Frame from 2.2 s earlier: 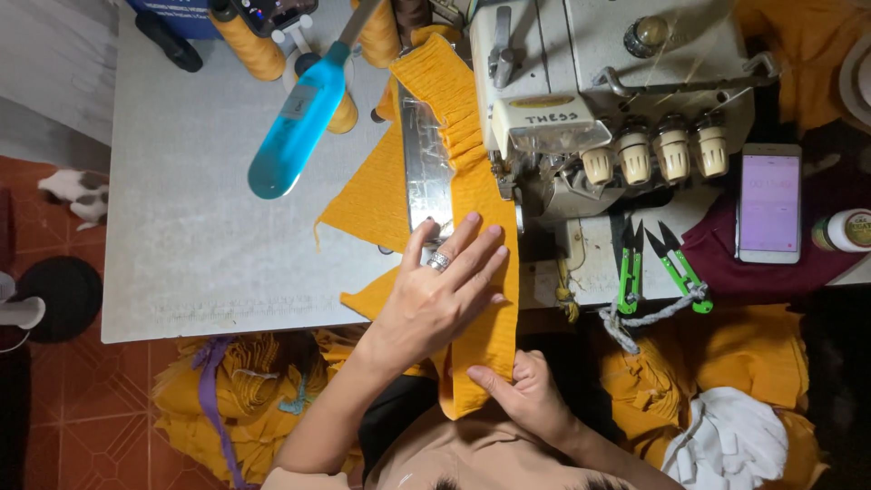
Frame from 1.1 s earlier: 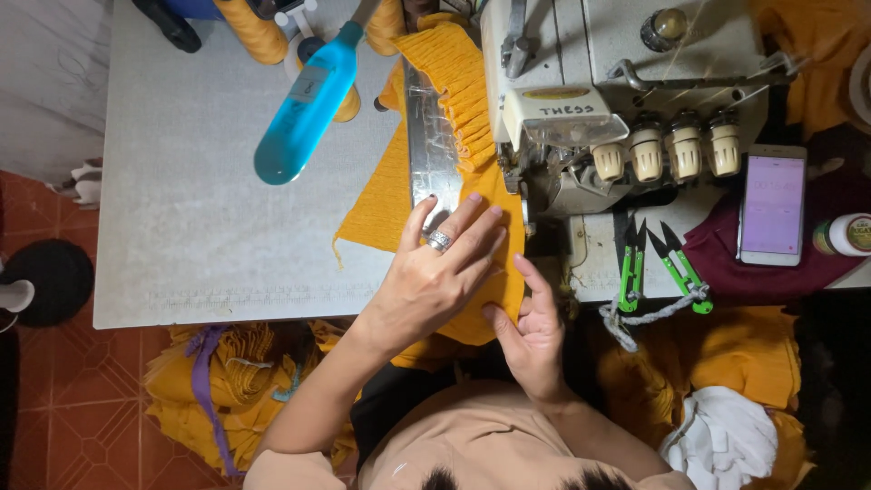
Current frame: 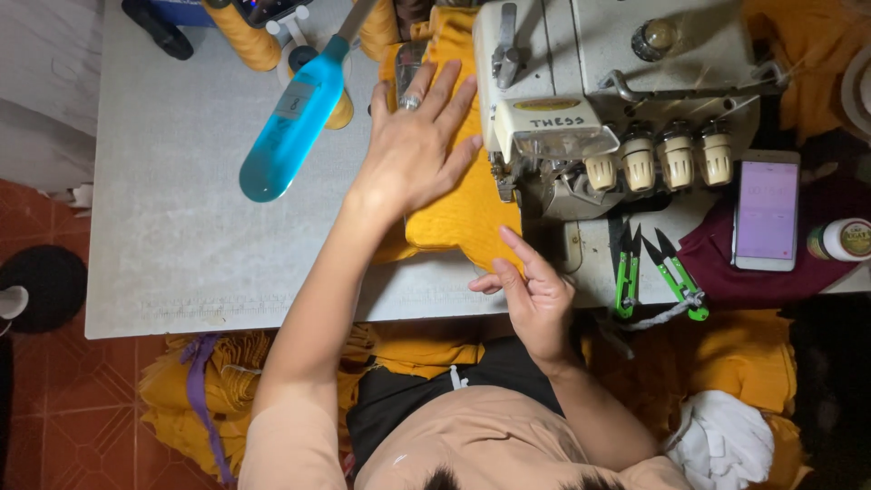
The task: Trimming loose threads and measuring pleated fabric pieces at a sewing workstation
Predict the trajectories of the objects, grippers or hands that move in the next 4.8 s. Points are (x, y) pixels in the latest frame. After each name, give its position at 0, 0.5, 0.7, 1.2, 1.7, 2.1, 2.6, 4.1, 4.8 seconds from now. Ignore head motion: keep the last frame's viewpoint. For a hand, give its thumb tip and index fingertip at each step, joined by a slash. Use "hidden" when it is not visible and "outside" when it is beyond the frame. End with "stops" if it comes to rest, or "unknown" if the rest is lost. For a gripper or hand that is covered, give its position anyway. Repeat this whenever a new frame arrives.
yellow pleated fabric strip: (463, 170) (444, 135) (440, 115) (441, 98) stops
yellow pleated fabric strip: (425, 350) (425, 350) (425, 350) (425, 350) (425, 350) (425, 350) (397, 350) (404, 368) (453, 339)
green thread snips: (676, 275) (676, 275) (676, 275) (676, 275) (676, 275) (676, 275) (676, 275) (588, 292) (572, 283)
left hand: (480, 135)/(472, 79) (457, 58)/(446, 27) (415, 41)/(417, 37) (363, 88)/(301, 61) (385, 62)/(318, 21) (397, 378)/(391, 364) (371, 372)/(359, 361) (400, 388)/(416, 331) (466, 354)/(486, 292)
right hand: (497, 264)/(501, 227) (483, 245)/(489, 202) (476, 260)/(481, 214) (478, 303)/(468, 282) (484, 309)/(473, 290) (475, 340)/(459, 329) (500, 333)/(486, 321) (579, 309)/(583, 276) (586, 291)/(584, 269)

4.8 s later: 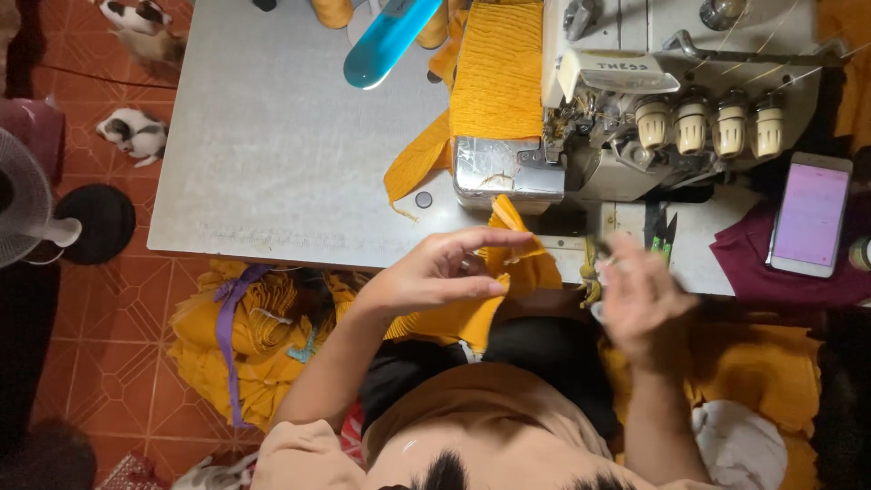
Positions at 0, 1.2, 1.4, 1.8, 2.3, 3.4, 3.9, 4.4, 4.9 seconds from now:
yellow pleated fabric strip: (490, 279) (516, 242) (521, 234) (531, 211) (529, 222) (532, 221) (536, 182) (537, 164) (532, 136)
green thread snips: (606, 255) (702, 244) stops
left hand: (503, 288)/(528, 235) (450, 286)/(452, 269) (490, 222)/(518, 195) (523, 181)/(529, 169) (496, 202)/(531, 178) (526, 196)/(544, 163) (545, 191)/(541, 139) (540, 132)/(533, 71) (538, 209)/(544, 177)
right hand: (620, 257)/(623, 233) (508, 176)/(495, 161) (478, 148)/(474, 130) (507, 238)/(546, 236) (509, 281)/(513, 270) (513, 282)/(514, 292) (519, 277)/(514, 287) (517, 284)/(517, 264) (510, 289)/(535, 251)

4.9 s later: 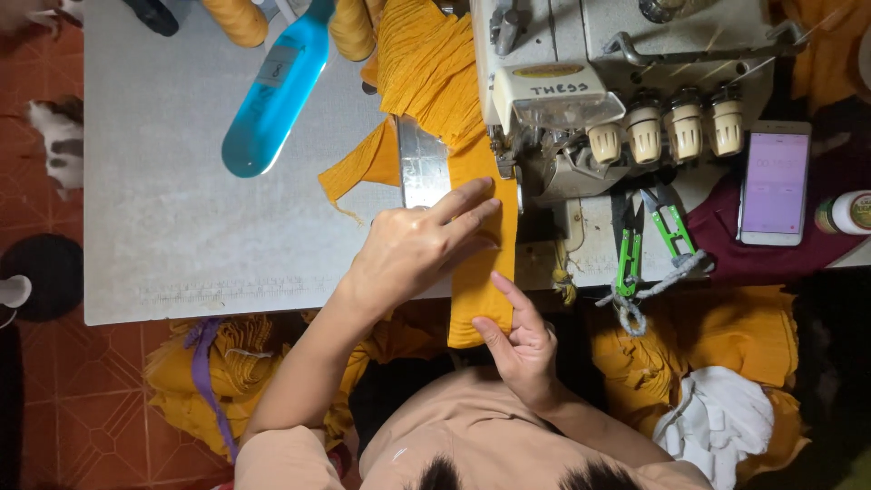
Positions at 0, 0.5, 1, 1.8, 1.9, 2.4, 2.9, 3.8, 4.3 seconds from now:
yellow pleated fabric strip: (472, 163) (473, 163) (471, 150) (458, 117) (457, 114) (447, 99) (460, 123) (426, 121) (415, 183)
left hand: (492, 238)/(492, 205) (491, 237)/(494, 204) (488, 235)/(490, 201) (478, 225)/(486, 200) (476, 221)/(486, 198) (490, 235)/(481, 148) (489, 166)/(442, 111) (411, 107)/(380, 132) (457, 206)/(481, 174)
right hand: (477, 321)/(498, 276) (478, 320)/(496, 277) (476, 318)/(493, 274) (480, 289)/(497, 248) (480, 280)/(497, 239) (491, 244)/(500, 204) (476, 232)/(480, 195) (595, 275)/(587, 255) (496, 226)/(498, 196)

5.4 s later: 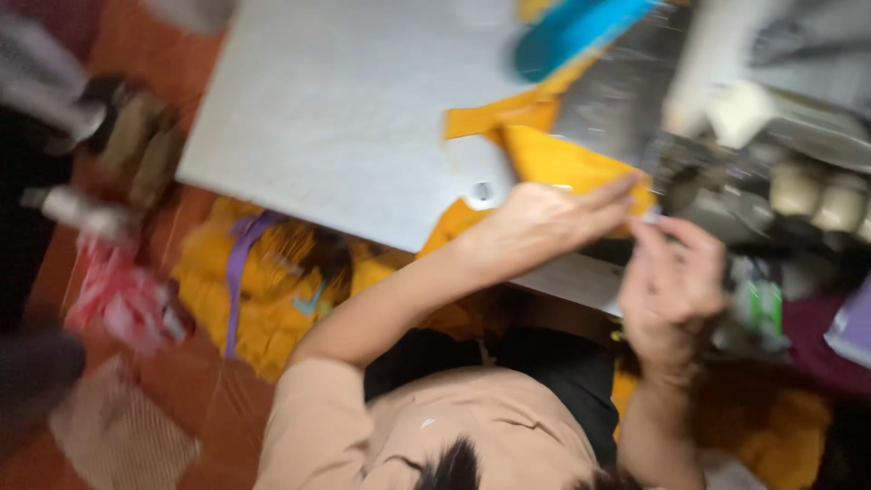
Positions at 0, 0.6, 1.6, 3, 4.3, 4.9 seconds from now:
yellow pleated fabric strip: (565, 163) (564, 146) (573, 123) (595, 217) (577, 240) (579, 232)
left hand: (597, 218)/(626, 204) (569, 194)/(630, 172) (534, 170)/(522, 136) (606, 199)/(615, 143) (563, 193)/(616, 166) (566, 193)/(620, 170)
right hand: (652, 241)/(633, 225) (679, 231)/(650, 206) (583, 264)/(584, 236) (568, 273)/(591, 242) (494, 348)/(480, 336) (493, 353)/(478, 339)

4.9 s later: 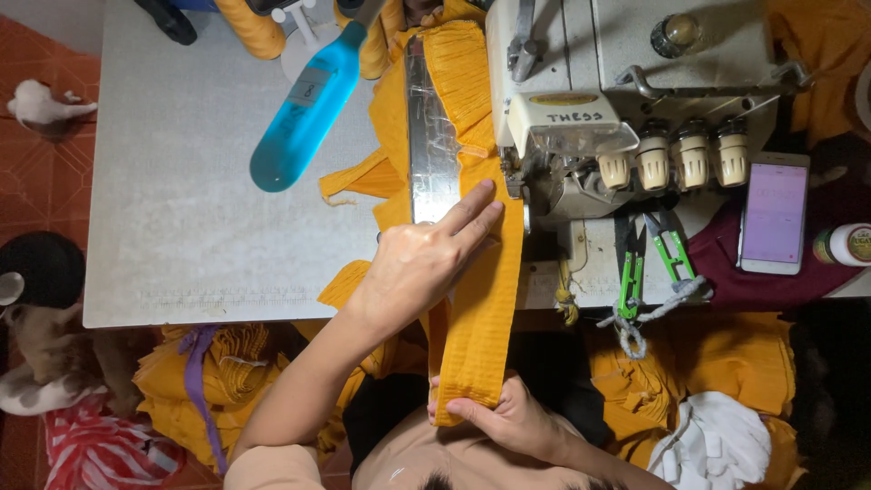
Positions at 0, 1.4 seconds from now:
right hand: (450, 405)/(434, 395) (467, 354)/(465, 337)

